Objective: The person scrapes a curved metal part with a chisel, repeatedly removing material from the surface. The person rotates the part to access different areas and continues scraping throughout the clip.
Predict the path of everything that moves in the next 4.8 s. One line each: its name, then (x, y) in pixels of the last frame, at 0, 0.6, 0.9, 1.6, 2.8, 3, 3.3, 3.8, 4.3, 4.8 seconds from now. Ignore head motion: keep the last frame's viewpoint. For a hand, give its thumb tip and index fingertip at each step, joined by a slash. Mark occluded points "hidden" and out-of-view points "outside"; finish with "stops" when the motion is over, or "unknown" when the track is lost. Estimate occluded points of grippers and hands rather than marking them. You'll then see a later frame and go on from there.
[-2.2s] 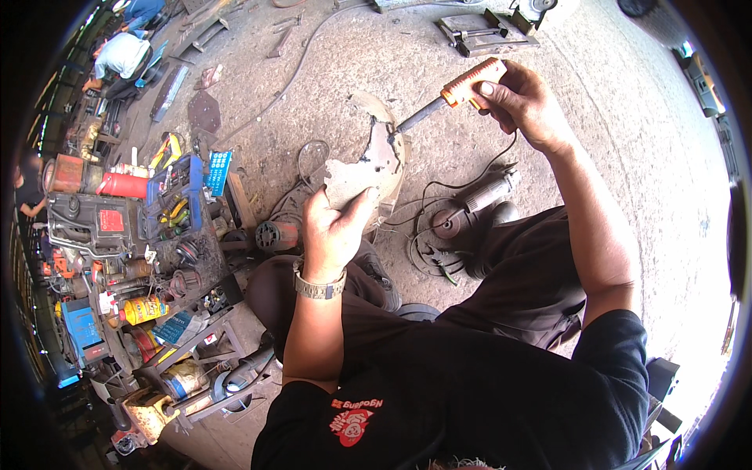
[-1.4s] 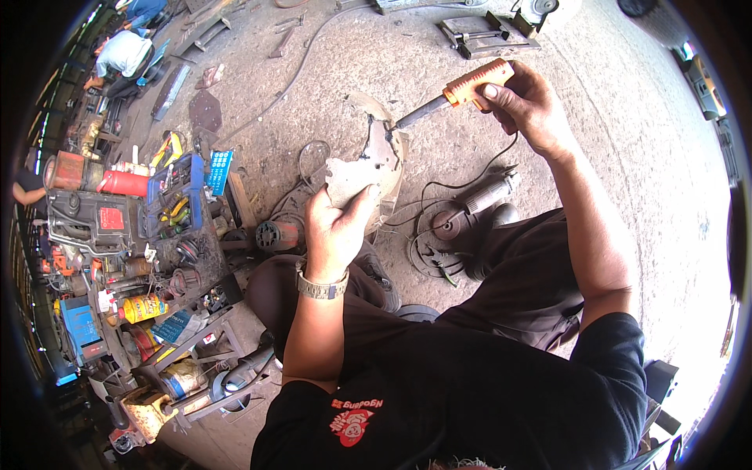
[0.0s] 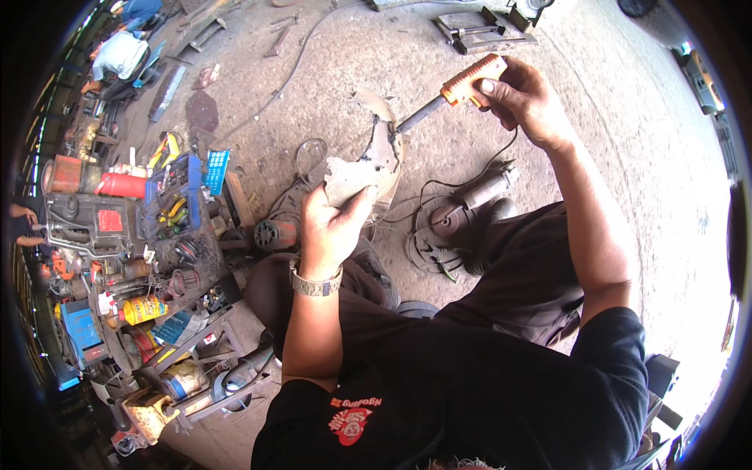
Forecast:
curved beige mask shell with gray patch: (372, 162) (388, 171) (388, 172) (386, 170) (380, 166) (379, 167) (377, 166) (368, 153) (336, 145) (367, 144)
orange-handled chisel-like soldering iron: (462, 86) (467, 92) (464, 94) (466, 93) (461, 92) (464, 89) (464, 88) (489, 63) (458, 116) (470, 94)
left hand: (367, 191)/(367, 176) (378, 201)/(377, 185) (378, 202)/(378, 186) (375, 201)/(374, 186) (370, 196)/(369, 181) (369, 195)/(369, 180) (365, 193)/(364, 175) (328, 177)/(324, 158) (288, 181)/(292, 153) (310, 195)/(315, 164)
right hand: (481, 81)/(479, 78) (482, 88)/(481, 83) (481, 89)/(479, 83) (481, 88)/(478, 84) (476, 84)/(476, 91) (480, 80)/(479, 89) (480, 79)/(480, 89) (474, 72)/(477, 74) (446, 122)/(453, 120) (454, 103)/(460, 90)

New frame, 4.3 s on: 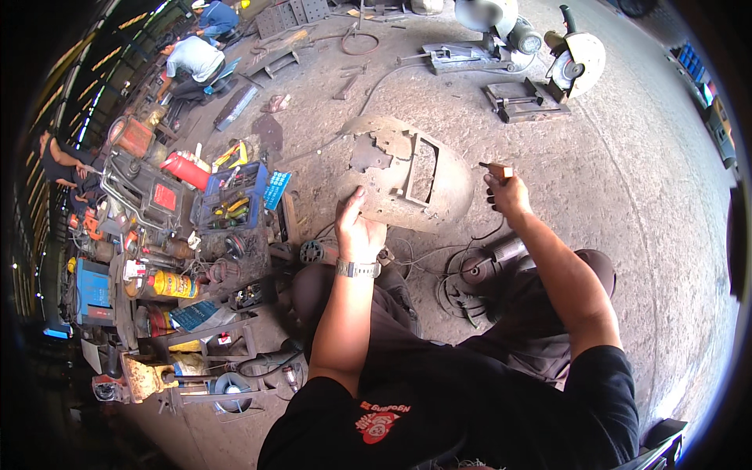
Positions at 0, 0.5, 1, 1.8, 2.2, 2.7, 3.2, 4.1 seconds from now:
curved beige mask shell with gray patch: (404, 174) (425, 180) (430, 176) (431, 173) (433, 174) (437, 179) (413, 180) (424, 186)
orange-handled chisel-like soldering iron: (498, 172) (509, 154) (521, 151) (510, 161) (507, 167) (505, 170) (503, 169) (495, 154)
left hand: (362, 193)/(369, 173) (381, 203)/(388, 182) (399, 197)/(398, 187) (410, 201)/(399, 203) (416, 202)/(399, 200) (421, 210)/(406, 204) (420, 210)/(411, 210) (430, 217)/(421, 215)
right hand: (488, 176)/(494, 176) (496, 159)/(501, 150) (506, 158)/(519, 146) (496, 168)/(505, 157) (498, 170)/(501, 163) (494, 172)/(492, 160) (493, 173)/(496, 168) (487, 164)/(490, 156)

